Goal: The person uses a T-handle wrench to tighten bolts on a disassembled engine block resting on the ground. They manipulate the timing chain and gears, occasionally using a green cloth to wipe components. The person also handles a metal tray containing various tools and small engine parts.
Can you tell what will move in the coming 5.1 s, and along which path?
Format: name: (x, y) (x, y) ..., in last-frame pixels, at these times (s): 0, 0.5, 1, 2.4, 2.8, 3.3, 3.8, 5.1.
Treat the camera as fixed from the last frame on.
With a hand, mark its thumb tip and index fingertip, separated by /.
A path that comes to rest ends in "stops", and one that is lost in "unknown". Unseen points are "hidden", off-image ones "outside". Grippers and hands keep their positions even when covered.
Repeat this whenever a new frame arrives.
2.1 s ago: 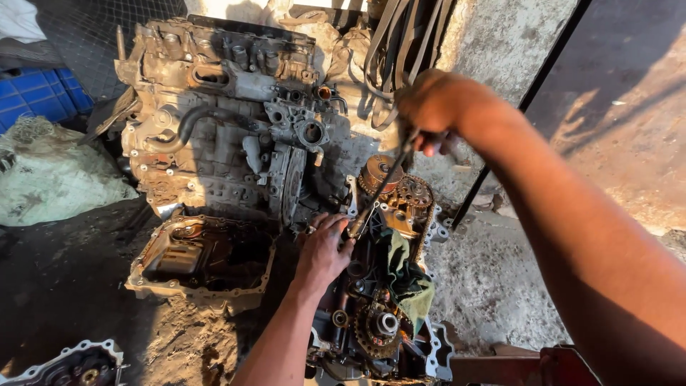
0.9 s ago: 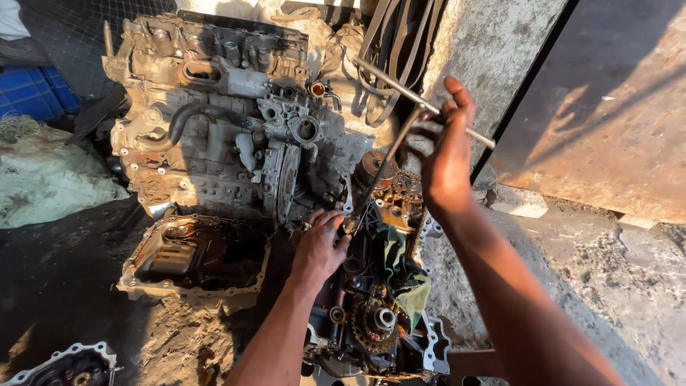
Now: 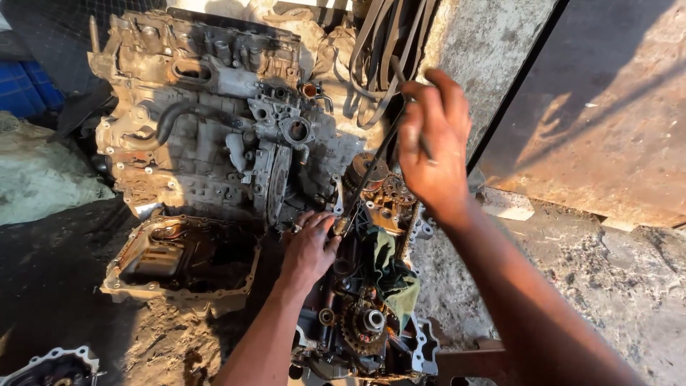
metal T-handle wrench: (386, 144) (376, 149) (368, 167) (379, 146) (364, 166) (391, 147) (381, 154) (378, 160)
right hand: (415, 115)/(402, 96) (413, 92)/(397, 112) (383, 117)/(371, 99) (415, 90)/(403, 90) (384, 118)/(376, 110) (426, 105)/(419, 96) (383, 122)/(398, 130) (403, 104)/(392, 127)

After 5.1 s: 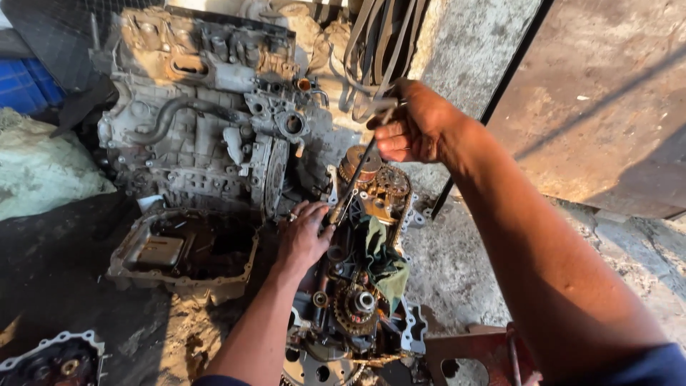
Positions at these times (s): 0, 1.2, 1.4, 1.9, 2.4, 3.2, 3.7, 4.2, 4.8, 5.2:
metal T-handle wrench: (368, 152) (373, 156) (372, 153) (359, 160) (361, 150) (359, 131) (376, 127) (365, 126) (365, 134) (363, 117)
left hand: (332, 228)/(329, 211) (330, 230)/(328, 209) (329, 230)/(327, 208) (327, 229)/(324, 208) (331, 229)/(325, 208) (343, 201)/(340, 198) (359, 188)/(349, 179) (363, 165)/(350, 150) (360, 170)/(358, 156) (360, 168)/(343, 137)
right hand: (388, 97)/(378, 119) (379, 97)/(366, 129) (381, 90)/(367, 116) (381, 96)/(385, 85) (377, 91)/(373, 118) (373, 59)/(377, 96) (371, 82)/(395, 115) (360, 81)/(361, 87) (370, 75)/(374, 77) (400, 102)/(374, 58)

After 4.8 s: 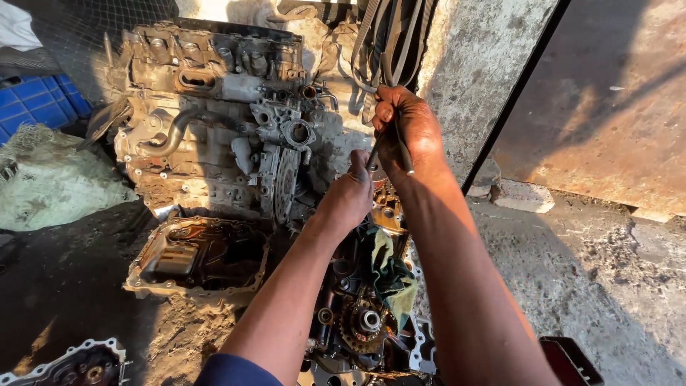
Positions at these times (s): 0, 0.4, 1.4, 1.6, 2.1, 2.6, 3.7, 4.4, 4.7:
metal T-handle wrench: (376, 148) (373, 131) (411, 148) (408, 149) (379, 148) (379, 148) (375, 142) (365, 165) (371, 172)
left hand: (373, 183)/(370, 168) (372, 181)/(355, 149) (421, 130)/(405, 78) (419, 127)/(406, 77) (381, 193)/(360, 158) (364, 197)/(366, 188) (364, 138)/(380, 96) (343, 124)/(372, 100) (344, 112)/(376, 97)
right hand: (379, 89)/(384, 90) (410, 118)/(381, 75) (383, 114)/(394, 117) (385, 105)/(397, 114) (351, 122)/(379, 107) (374, 79)/(394, 113) (370, 119)/(385, 132) (361, 119)/(386, 125) (367, 108)/(384, 123)

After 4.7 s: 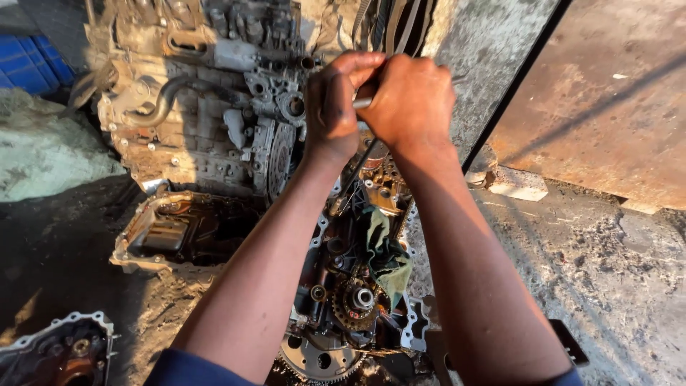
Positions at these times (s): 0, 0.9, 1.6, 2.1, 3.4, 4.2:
metal T-handle wrench: (370, 142) (369, 109) (329, 123) (285, 171) outside outside
left hand: (343, 70)/(378, 57) (366, 153)/(370, 144) (344, 177)/(346, 161) (323, 230)/(323, 207) outside outside
right hand: (367, 71)/(384, 90) (353, 195)/(358, 194) (391, 187)/(387, 183) (346, 265)/(331, 255) outside outside

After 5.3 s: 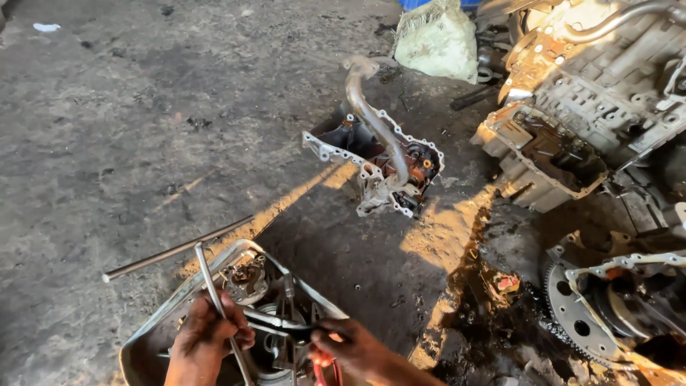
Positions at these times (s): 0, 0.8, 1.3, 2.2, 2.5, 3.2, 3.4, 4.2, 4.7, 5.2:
metal T-handle wrench: (210, 284) (141, 344) (129, 377) outside (113, 377) (139, 352) (178, 321) (549, 173) outside outside
black timing chain guide: (287, 329) (293, 321) (221, 376) outside outside (200, 373) (233, 349) (581, 232) outside outside
left hand: (232, 320)/(230, 304) (197, 341)/(173, 355) (183, 354)/(168, 364) (165, 375)/(145, 384) (175, 367)/(161, 370) (200, 351)/(177, 364) (237, 326)/(212, 334) (603, 216)/(569, 208) outside outside
right hand: (315, 333)/(312, 346) (362, 340)/(352, 349) outside/(286, 372) (337, 363)/(328, 356) (329, 370)/(327, 356) (317, 363)/(319, 352) (329, 339)/(322, 336) (636, 246)/(640, 248) outside outside

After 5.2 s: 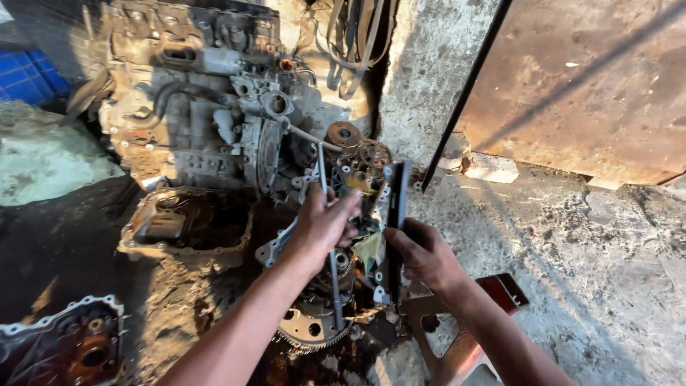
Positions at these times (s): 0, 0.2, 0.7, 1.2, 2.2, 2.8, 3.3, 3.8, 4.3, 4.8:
metal T-handle wrench: (323, 180) (330, 166) (375, 162) (366, 180) (278, 144) (328, 171) (329, 179) (326, 179) (335, 186) (324, 166)
green cloth: (368, 238) (368, 238) (366, 238) (355, 245) (307, 226) (318, 242) (317, 243) (318, 247) (317, 251) (324, 235)
black timing chain guide: (397, 227) (409, 220) (390, 214) (389, 212) (385, 211) (375, 202) (373, 202) (369, 204) stops
left hand: (356, 189)/(340, 198) (348, 187)/(335, 189) (368, 190)/(361, 170) (359, 213)/(348, 195) (301, 175)/(288, 168) (345, 205)/(323, 194) (346, 207)/(323, 195) (343, 202)/(319, 197) (340, 203)/(318, 186) (321, 181)/(314, 171)
right hand: (379, 229)/(391, 248) (398, 218)/(406, 233) (378, 220)/(385, 233) (378, 219)/(386, 232) (375, 214)/(388, 230) (370, 214)/(378, 225) (370, 209)/(379, 220) (360, 216)/(369, 219) (362, 212)/(370, 218) (362, 221)/(366, 223)

